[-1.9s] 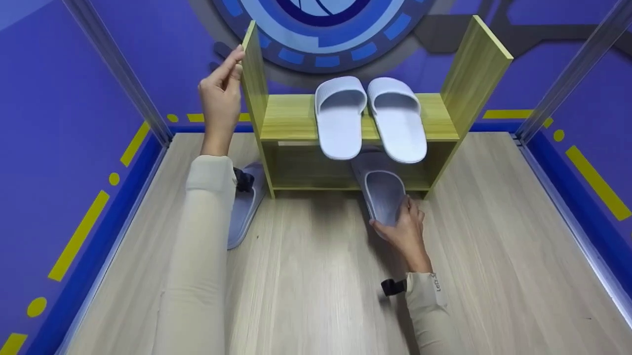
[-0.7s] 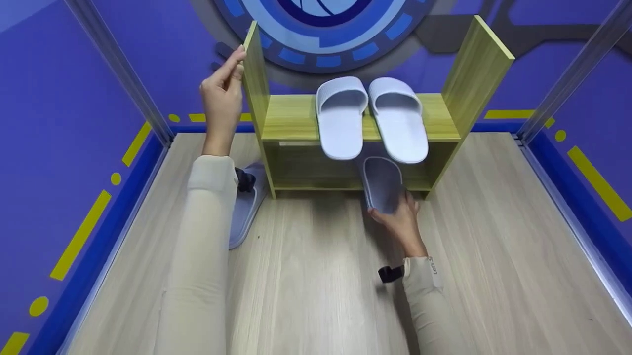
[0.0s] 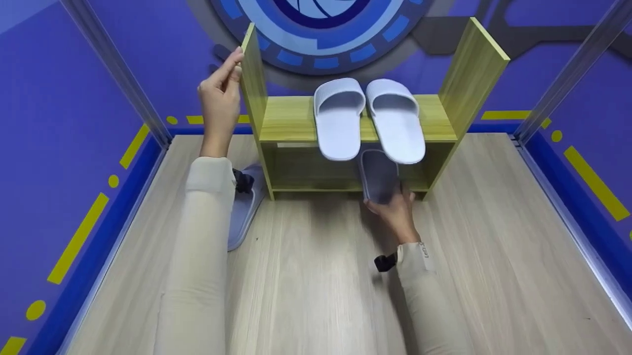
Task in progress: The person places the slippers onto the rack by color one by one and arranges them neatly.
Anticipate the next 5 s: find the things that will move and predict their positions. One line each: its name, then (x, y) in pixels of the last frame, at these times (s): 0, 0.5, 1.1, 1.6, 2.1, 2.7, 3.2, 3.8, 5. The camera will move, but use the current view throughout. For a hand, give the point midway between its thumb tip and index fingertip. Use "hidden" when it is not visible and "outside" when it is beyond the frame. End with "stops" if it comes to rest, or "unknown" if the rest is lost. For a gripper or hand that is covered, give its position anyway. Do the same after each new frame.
gray slipper: (244, 206) (244, 206) (244, 206) (244, 206) (244, 206) (243, 204) (242, 204) (236, 206) (227, 225)
left hand: (247, 63) (241, 73) (240, 132) (240, 175) (241, 205) (239, 214) (237, 217) (229, 219) (214, 238)
right hand: (384, 194) (383, 190) (404, 185) (437, 165) (488, 117) (511, 68) (501, 63) stops

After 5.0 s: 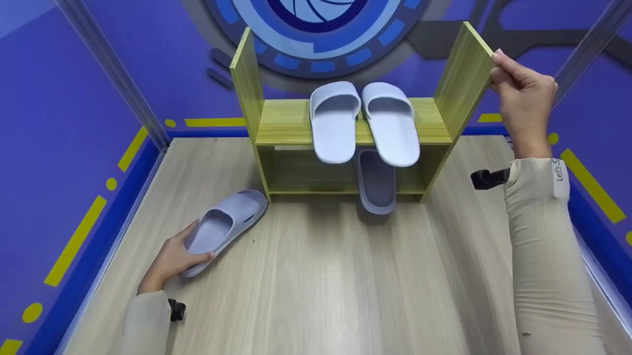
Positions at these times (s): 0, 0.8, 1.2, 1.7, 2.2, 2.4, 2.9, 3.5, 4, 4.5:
gray slipper: (222, 228) (231, 231) (240, 230) (250, 227) (267, 217) (273, 214) (294, 202) (309, 196) (316, 189) (318, 185)
left hand: (210, 240) (215, 244) (224, 242) (232, 239) (250, 231) (257, 228) (281, 218) (300, 208) (312, 201) (315, 197)

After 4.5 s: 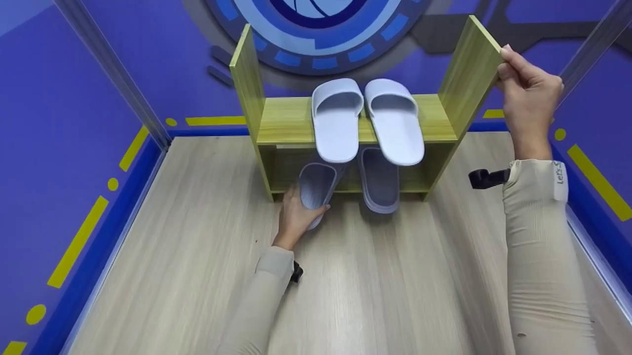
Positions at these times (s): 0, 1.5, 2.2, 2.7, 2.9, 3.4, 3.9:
gray slipper: (320, 184) (321, 184) (329, 179) (333, 178) stops
left hand: (317, 196) (314, 206) (330, 198) (338, 195) (339, 195) (341, 194) (332, 193)

